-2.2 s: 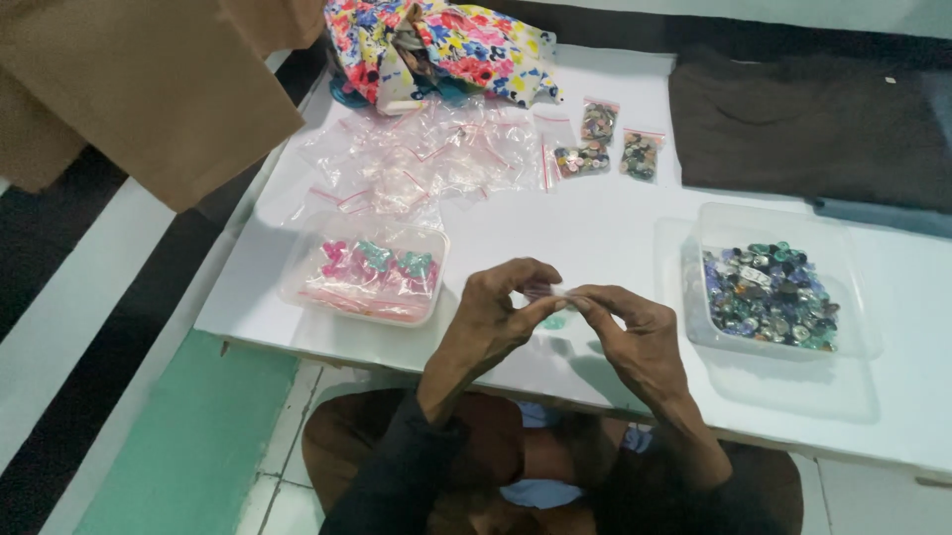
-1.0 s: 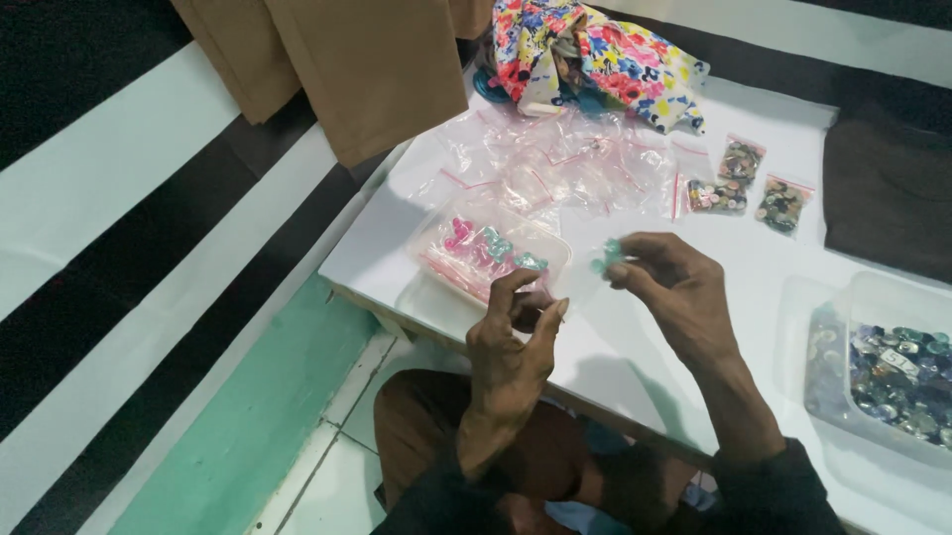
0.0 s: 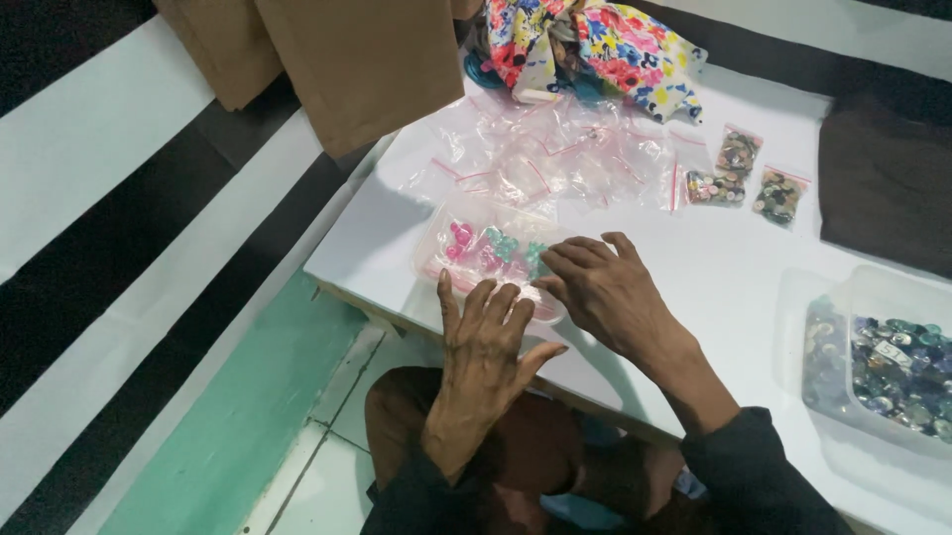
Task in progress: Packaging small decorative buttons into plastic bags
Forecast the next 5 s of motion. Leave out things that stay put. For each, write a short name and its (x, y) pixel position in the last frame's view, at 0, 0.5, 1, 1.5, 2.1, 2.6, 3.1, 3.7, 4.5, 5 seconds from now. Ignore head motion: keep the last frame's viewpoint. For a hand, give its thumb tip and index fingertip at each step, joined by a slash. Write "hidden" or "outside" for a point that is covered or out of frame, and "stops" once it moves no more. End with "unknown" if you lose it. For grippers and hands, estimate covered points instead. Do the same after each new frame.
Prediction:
left hand: (570, 345)/(529, 309) (555, 347)/(530, 315) (553, 345)/(535, 318) (549, 340)/(543, 313) (655, 347)/(648, 317) (878, 344)/(925, 334) (842, 316)/(886, 307) (853, 314)/(897, 307) (868, 321)/(852, 325) (878, 319)/(871, 324)
right hand: (541, 279)/(543, 260) (535, 286)/(539, 260) (536, 288)/(539, 264) (544, 290)/(555, 272) (671, 286)/(680, 266) (908, 329)/(882, 310) (863, 336)/(855, 326) (951, 348)/(926, 334) (936, 340)/(916, 332) (943, 341)/(923, 330)

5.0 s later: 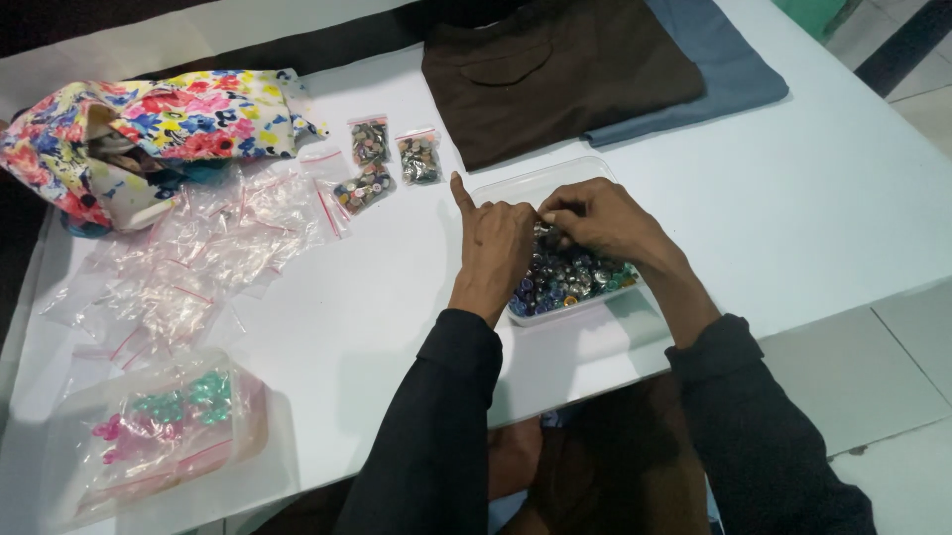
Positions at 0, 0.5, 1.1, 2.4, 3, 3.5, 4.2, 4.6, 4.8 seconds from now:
small bunch of loose teal buttons: hidden hidden (549, 212) (534, 206) (531, 203) (373, 321) (385, 335) stops
left hand: (515, 227)/(520, 230) (542, 221)/(541, 212) (545, 220)/(549, 207) (529, 215)/(526, 203) (522, 202)/(522, 191) (368, 326)/(363, 318) (363, 349)/(369, 325) (355, 358)/(369, 326) (354, 354)/(366, 329)
right hand: (551, 220)/(539, 218) (548, 206)/(542, 204) (553, 213)/(535, 204) (572, 213)/(563, 210) (543, 209)/(529, 192) (391, 331)/(385, 320) (404, 332)/(384, 318) (388, 352)/(379, 323) (386, 349)/(377, 323)

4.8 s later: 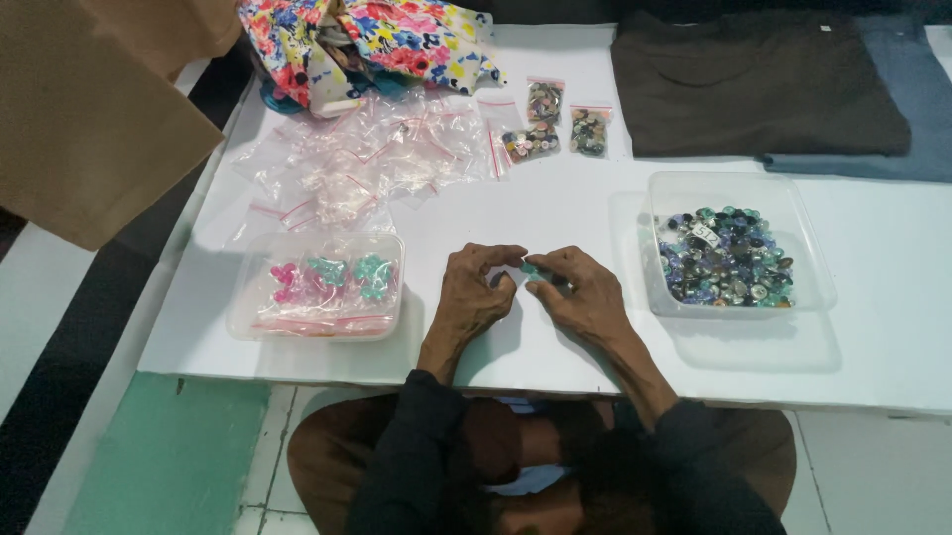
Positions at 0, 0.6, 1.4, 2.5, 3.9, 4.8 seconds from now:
left hand: (505, 277)/(524, 258) (504, 275)/(528, 256) (520, 282)/(526, 246) (519, 278)/(519, 246) (522, 272)/(521, 247) (684, 228)/(708, 213)
right hand: (533, 283)/(530, 258) (530, 277)/(532, 255) (536, 284)/(532, 252) (532, 280)/(538, 260) (594, 303)/(593, 283) (759, 216)/(744, 210)

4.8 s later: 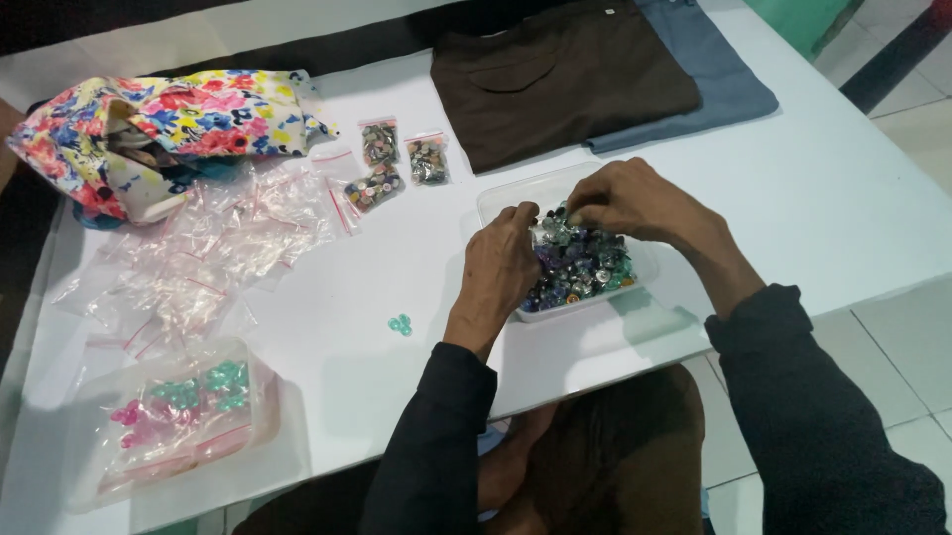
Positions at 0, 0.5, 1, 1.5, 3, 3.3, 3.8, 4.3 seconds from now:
left hand: (519, 240)/(536, 220) (512, 216)/(523, 204) (524, 220)/(539, 205) (524, 228)/(530, 196) (511, 222)/(523, 200) (517, 222)/(528, 205) (532, 232)/(539, 207) (544, 222)/(552, 208)
right hand: (575, 214)/(566, 209) (557, 223)/(547, 221) (562, 230)/(555, 228) (582, 215)/(579, 216) (563, 211)/(560, 215) (557, 224)/(554, 218) (550, 219)/(544, 223) (561, 220)/(547, 222)

